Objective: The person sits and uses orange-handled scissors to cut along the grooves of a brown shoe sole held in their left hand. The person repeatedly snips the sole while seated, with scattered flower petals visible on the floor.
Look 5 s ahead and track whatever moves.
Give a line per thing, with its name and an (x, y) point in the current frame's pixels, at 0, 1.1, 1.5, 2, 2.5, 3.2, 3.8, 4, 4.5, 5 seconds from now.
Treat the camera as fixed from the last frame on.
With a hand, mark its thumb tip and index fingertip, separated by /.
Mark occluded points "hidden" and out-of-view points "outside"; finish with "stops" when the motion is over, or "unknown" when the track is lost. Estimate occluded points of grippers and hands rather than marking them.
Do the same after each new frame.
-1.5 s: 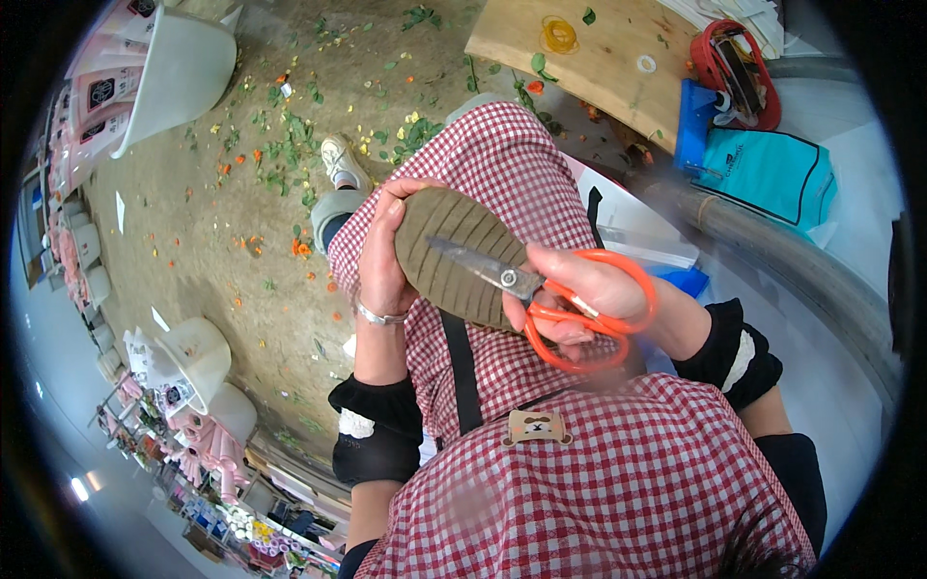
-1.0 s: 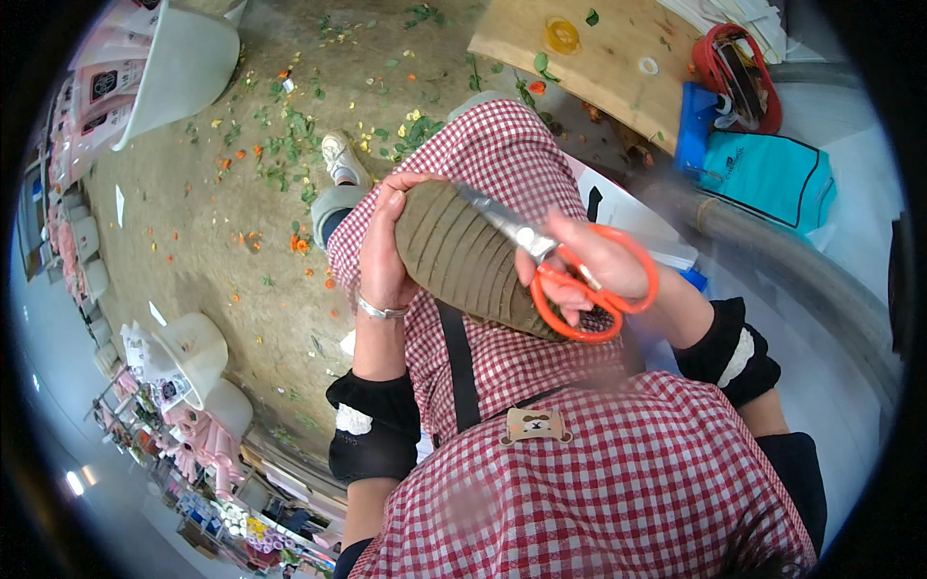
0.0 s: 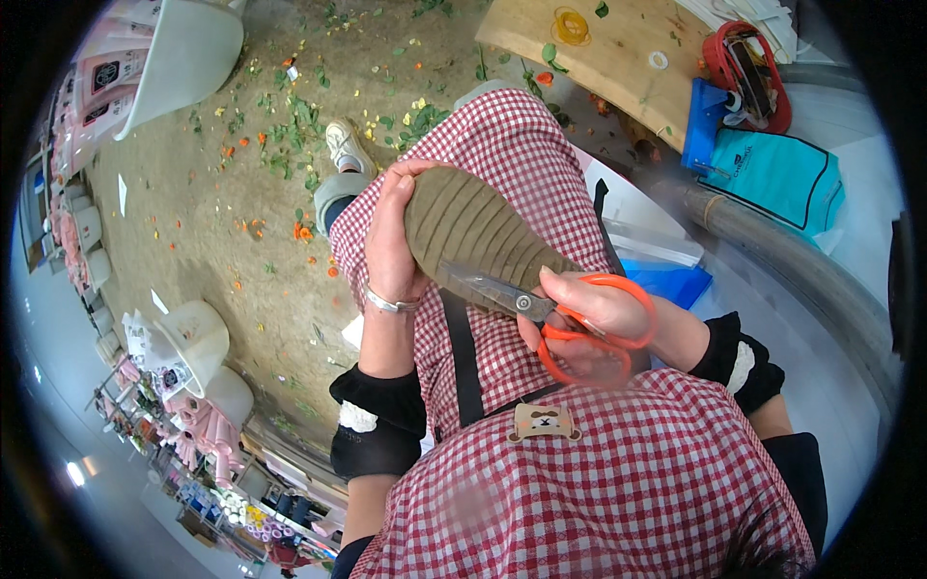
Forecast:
orange-handled scissors: (545, 310) (558, 309) (550, 305) (552, 293) (603, 252) (556, 302) (606, 253) (565, 292) (555, 305) (549, 301)
right hand: (544, 270)/(535, 351) (559, 262)/(549, 345) (548, 265)/(547, 343) (551, 250)/(545, 330) (614, 210)/(572, 310) (553, 256)/(550, 339) (628, 206)/(578, 310) (575, 237)/(554, 327) (550, 261)/(548, 346) (544, 266)/(549, 338)

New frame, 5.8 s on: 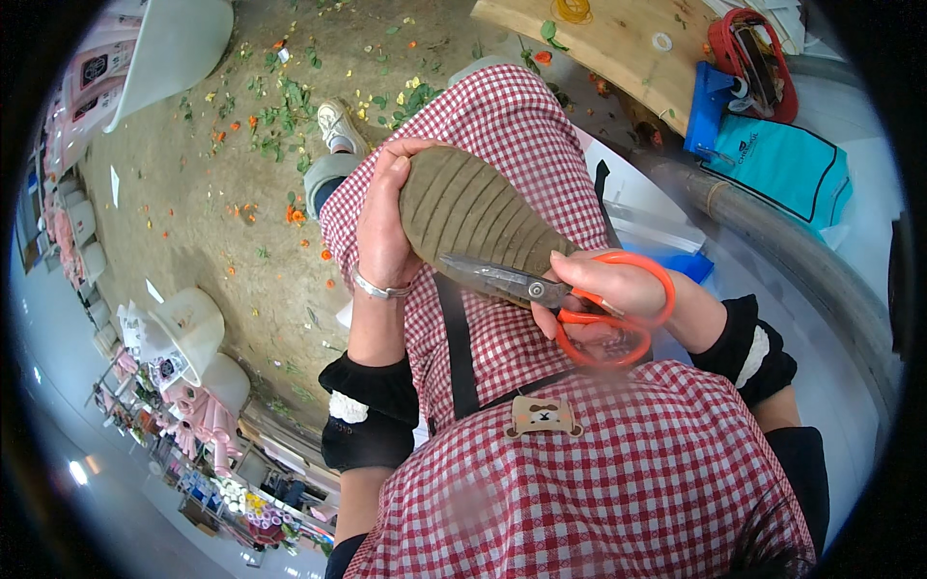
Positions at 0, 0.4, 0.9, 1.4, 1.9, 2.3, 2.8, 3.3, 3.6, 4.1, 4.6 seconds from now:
orange-handled scissors: (558, 295) (564, 300) (569, 284) (563, 248) (555, 244) (555, 242) (556, 245) (566, 253) (571, 241) (572, 287) (570, 280)
right hand: (550, 256)/(551, 338) (557, 257)/(568, 344) (568, 254)/(570, 336) (567, 267)/(578, 235) (561, 263)/(570, 231) (557, 260)/(570, 232) (552, 266)/(563, 235) (568, 272)/(583, 244) (569, 269)/(590, 237) (565, 255)/(561, 331) (561, 247)/(562, 327)

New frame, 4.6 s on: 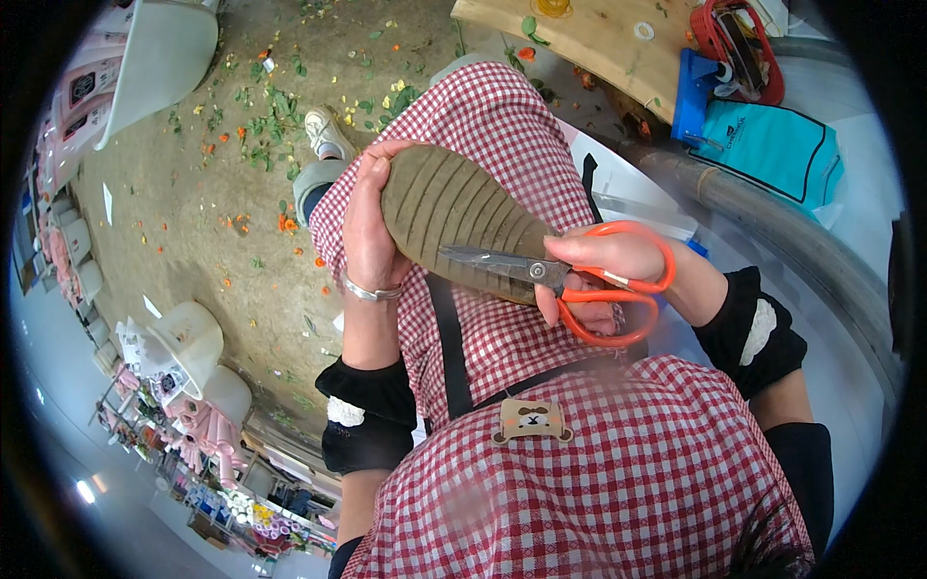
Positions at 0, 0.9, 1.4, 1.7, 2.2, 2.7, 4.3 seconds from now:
orange-handled scissors: (558, 274) (557, 277) (556, 285) (591, 225) (558, 253) (564, 241) (571, 253)
left hand: (377, 160)/(409, 144) (381, 162)/(412, 146) (378, 161)/(411, 145) (371, 164)/(409, 146) (369, 165)/(409, 148) (372, 167)/(408, 149) (365, 178)/(395, 161)
right hand: (546, 241)/(553, 321) (544, 248)/(558, 321) (545, 256)/(557, 327) (601, 185)/(577, 294) (557, 221)/(553, 305) (559, 209)/(552, 294) (570, 215)/(555, 293)

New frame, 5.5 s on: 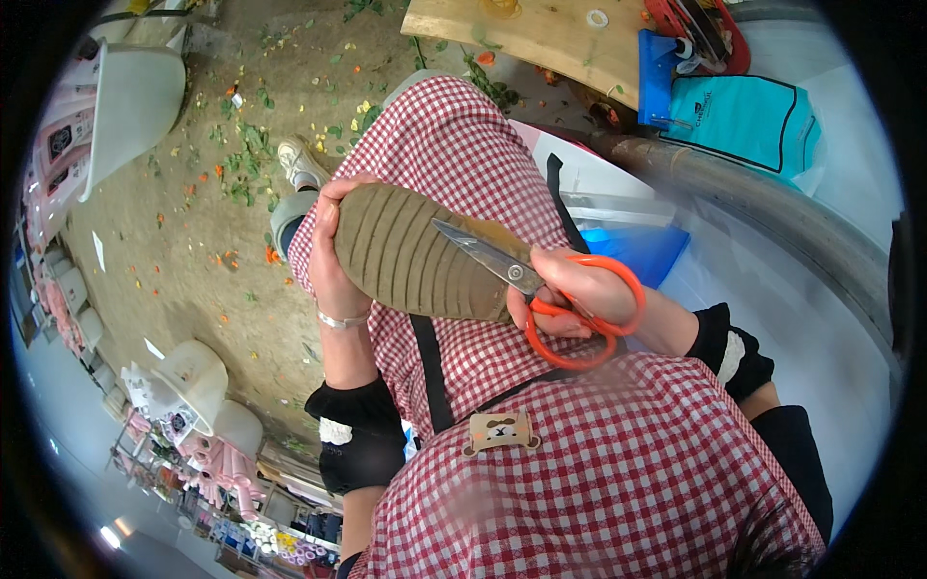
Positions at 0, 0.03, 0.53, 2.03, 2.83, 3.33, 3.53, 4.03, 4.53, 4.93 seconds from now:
orange-handled scissors: (533, 284) (534, 285) (549, 246) (537, 288) (533, 299) (531, 299) (528, 301) (531, 278) (523, 286) (491, 306)
right hand: (531, 247)/(524, 324) (532, 249)/(526, 325) (558, 205)/(530, 288) (536, 246)/(533, 327) (526, 263)/(532, 344) (524, 263)/(533, 342) (522, 266)/(529, 341) (529, 231)/(522, 321) (521, 248)/(524, 327) (504, 275)/(517, 323)

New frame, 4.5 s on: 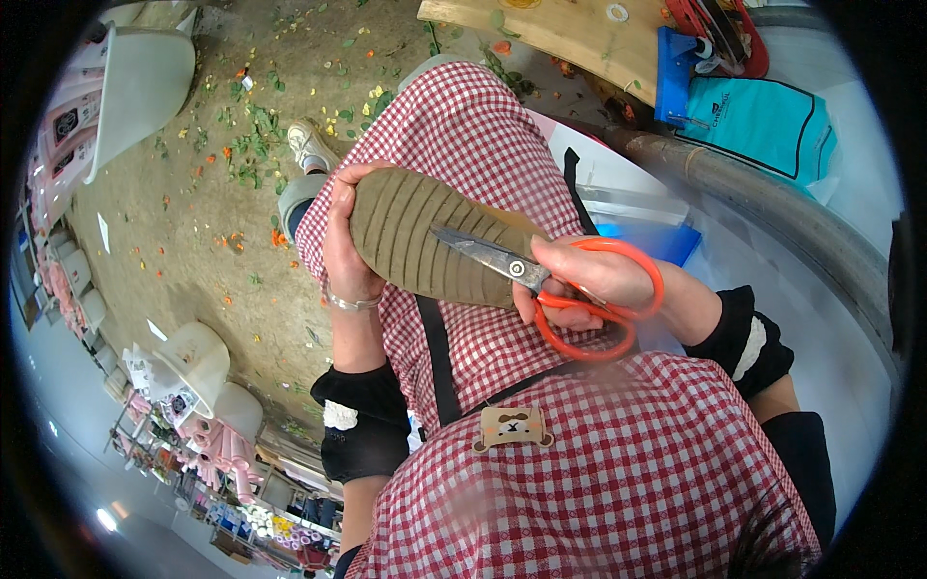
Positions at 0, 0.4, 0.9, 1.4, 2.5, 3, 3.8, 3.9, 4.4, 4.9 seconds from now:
orange-handled scissors: (537, 278) (504, 297) (602, 163) (555, 280) (545, 295) (540, 294) (547, 291) (548, 292) (552, 288) (539, 299)
right hand: (537, 238)/(536, 319) (520, 265)/(529, 315) (554, 135)/(560, 176) (550, 246)/(554, 316) (534, 261)/(549, 338) (532, 262)/(542, 337) (534, 260)/(547, 336) (536, 261)/(548, 336) (537, 257)/(558, 336) (529, 266)/(546, 339)

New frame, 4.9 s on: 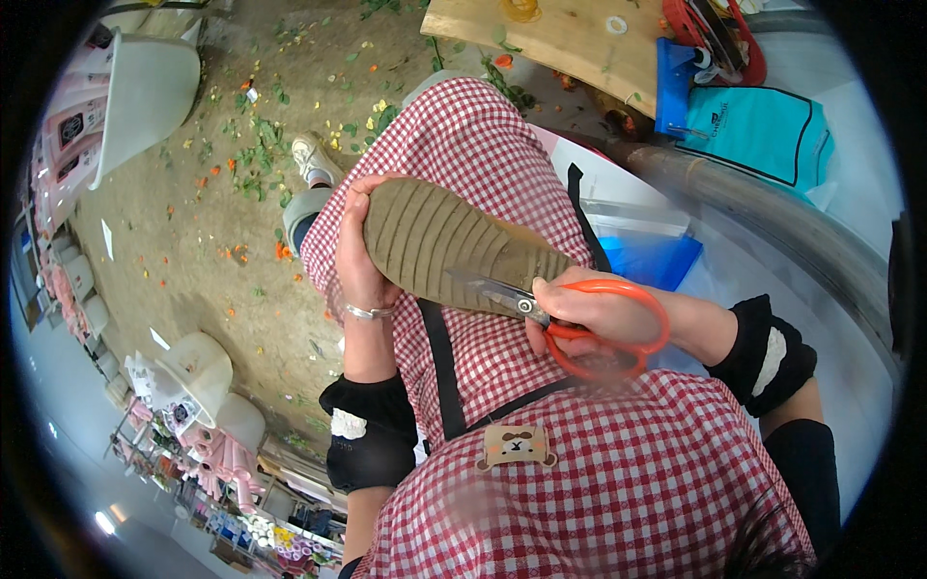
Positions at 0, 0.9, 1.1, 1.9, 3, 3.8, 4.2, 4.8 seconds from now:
orange-handled scissors: (543, 313) (548, 305) (549, 300) (537, 315) (541, 299) (524, 322) (528, 313) (538, 311)
right hand: (533, 281)/(550, 352) (539, 275)/(546, 348) (539, 271)/(545, 346) (535, 282)/(538, 352) (536, 256)/(542, 344) (533, 277)/(513, 356) (543, 274)/(516, 350) (537, 266)/(526, 351)

